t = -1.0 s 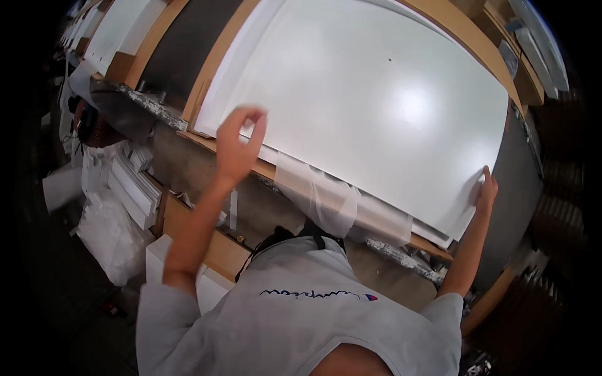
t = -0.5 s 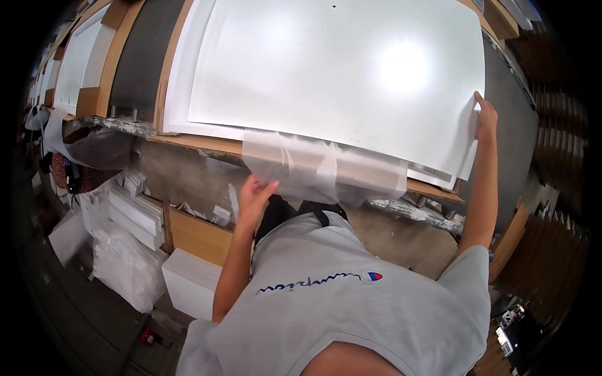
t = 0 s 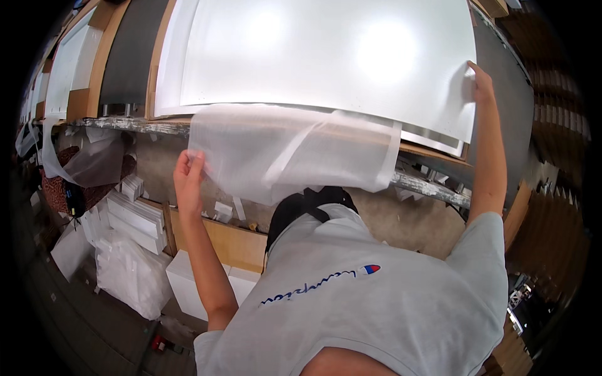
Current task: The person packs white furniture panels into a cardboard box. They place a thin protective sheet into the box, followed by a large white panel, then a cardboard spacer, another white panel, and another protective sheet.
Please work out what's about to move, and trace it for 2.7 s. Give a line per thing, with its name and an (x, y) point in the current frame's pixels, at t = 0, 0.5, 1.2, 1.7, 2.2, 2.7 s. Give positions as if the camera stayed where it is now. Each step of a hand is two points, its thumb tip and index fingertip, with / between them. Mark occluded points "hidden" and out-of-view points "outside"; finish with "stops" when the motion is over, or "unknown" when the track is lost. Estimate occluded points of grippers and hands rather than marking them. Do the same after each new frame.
large white panel: (325, 49) (327, 43) (323, 42) (298, 40) (326, 26) (326, 26)
thin translucent protective sheet: (293, 150) (295, 149) (308, 150) (308, 150) (296, 135) (411, 352)
left hand: (203, 154)/(203, 154) (392, 178)/(385, 167) (325, 100)/(318, 81) (264, 131)/(245, 111) (232, 163)/(232, 159) (451, 353)/(484, 347)
right hand: (466, 59)/(465, 67) (461, 59)/(460, 63) (448, 59)/(447, 65) (367, 97)/(369, 84) (360, 190)/(366, 172) (360, 269)/(368, 259)

